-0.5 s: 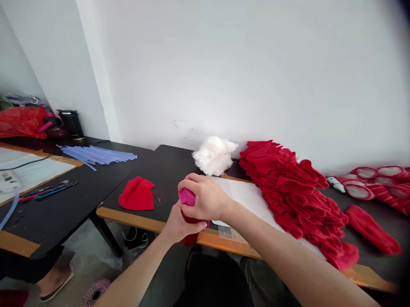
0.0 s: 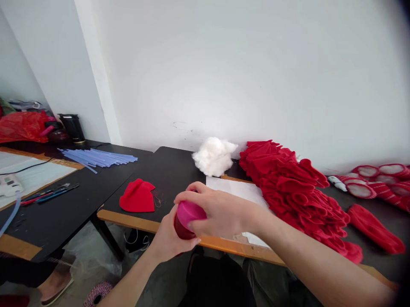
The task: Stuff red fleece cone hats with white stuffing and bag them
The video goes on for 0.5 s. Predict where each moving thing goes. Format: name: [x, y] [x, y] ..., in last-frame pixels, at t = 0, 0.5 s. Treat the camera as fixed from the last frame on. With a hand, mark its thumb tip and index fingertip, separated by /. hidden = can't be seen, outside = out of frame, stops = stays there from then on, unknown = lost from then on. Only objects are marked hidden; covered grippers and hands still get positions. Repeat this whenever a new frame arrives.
red translucent drinking bottle: [183, 230] [186, 250]
pink bottle lid: [191, 215] [204, 231]
left hand: [199, 237]/[192, 209] [200, 271]/[199, 228]
right hand: [187, 222]/[176, 203] [210, 254]/[182, 223]

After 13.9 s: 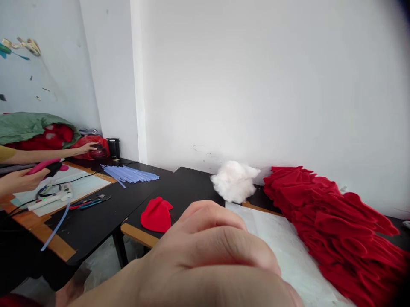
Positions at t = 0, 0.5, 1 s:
red translucent drinking bottle: hidden [203, 279] outside
pink bottle lid: hidden [277, 303] outside
left hand: outside/[251, 280] outside/[208, 264] outside

